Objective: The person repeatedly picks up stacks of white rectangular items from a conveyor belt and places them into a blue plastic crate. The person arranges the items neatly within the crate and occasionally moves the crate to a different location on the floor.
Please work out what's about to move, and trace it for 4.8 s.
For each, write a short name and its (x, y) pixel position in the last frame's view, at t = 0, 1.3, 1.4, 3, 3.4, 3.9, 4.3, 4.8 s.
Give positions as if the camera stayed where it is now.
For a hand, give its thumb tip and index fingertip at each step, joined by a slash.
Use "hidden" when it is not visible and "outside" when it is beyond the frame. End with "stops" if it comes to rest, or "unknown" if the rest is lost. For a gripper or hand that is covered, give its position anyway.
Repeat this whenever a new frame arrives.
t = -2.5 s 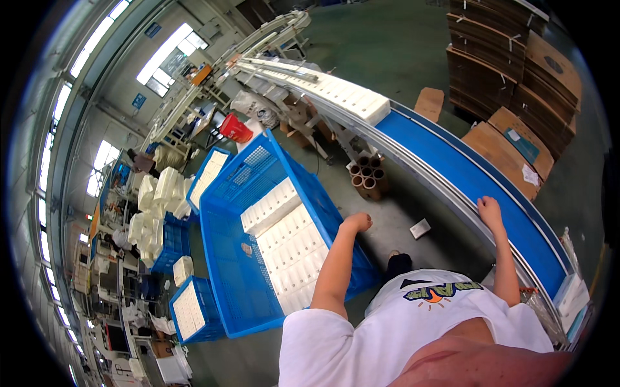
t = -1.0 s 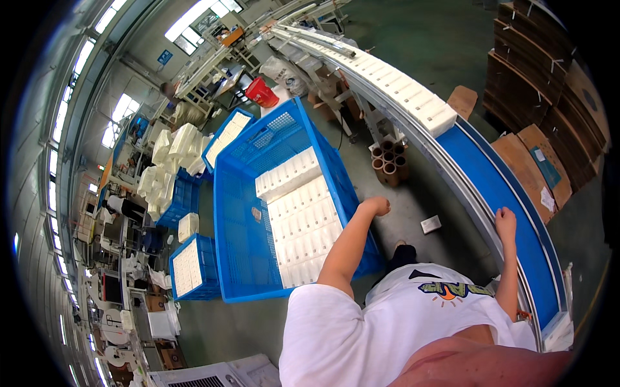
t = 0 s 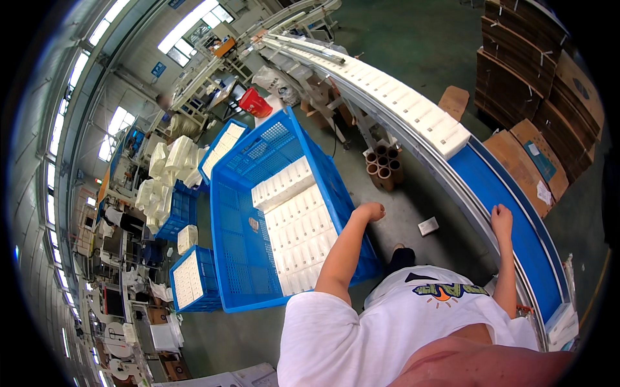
row of white tissue packs: (425, 115) (425, 115) (425, 115) (466, 131) (494, 152) (502, 185) (509, 194) (463, 132)
left hand: (384, 214)/(383, 213) (383, 215)/(383, 213) (382, 215)/(382, 213) (409, 112)/(399, 107) (430, 136)/(429, 125) (434, 127)/(427, 134) (458, 150)/(451, 146) (380, 109)/(376, 105)
right hand: (495, 206)/(499, 215) (508, 202)/(507, 215) (508, 203)/(507, 216) (511, 226)/(510, 235) (521, 235)/(524, 245) (526, 240)/(524, 252) (528, 246)/(536, 252) (547, 173)/(556, 176)

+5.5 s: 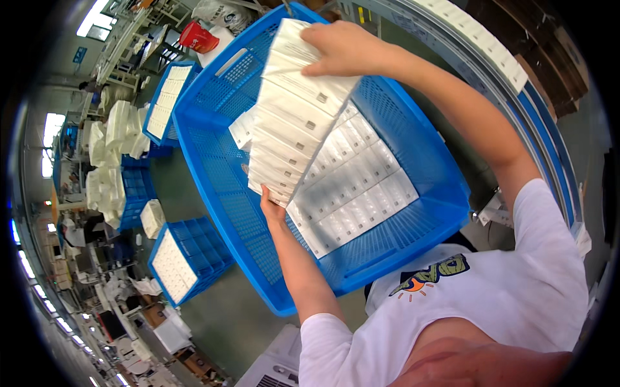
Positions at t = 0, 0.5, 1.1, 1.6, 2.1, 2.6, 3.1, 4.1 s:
row of white tissue packs: (295, 116) (292, 127) (295, 128) (299, 133) stops
row of white tissue packs: (484, 44) (484, 44) (484, 44) (484, 44) (484, 44) (484, 44) (484, 44) (549, 152)
left hand: (263, 184)/(270, 175) (261, 161)/(257, 163) (276, 161)/(264, 157) (323, 195)/(322, 191) (403, 75)/(402, 62) (464, 44)/(458, 35) (485, 52)/(479, 47) (521, 97)/(508, 84)
right hand: (312, 68)/(317, 43) (328, 98)/(338, 89) (340, 122)/(342, 111) (332, 152)/(333, 152) (527, 126)/(530, 132) (564, 189)/(563, 195) (563, 183)/(562, 189) (570, 191)/(568, 196)

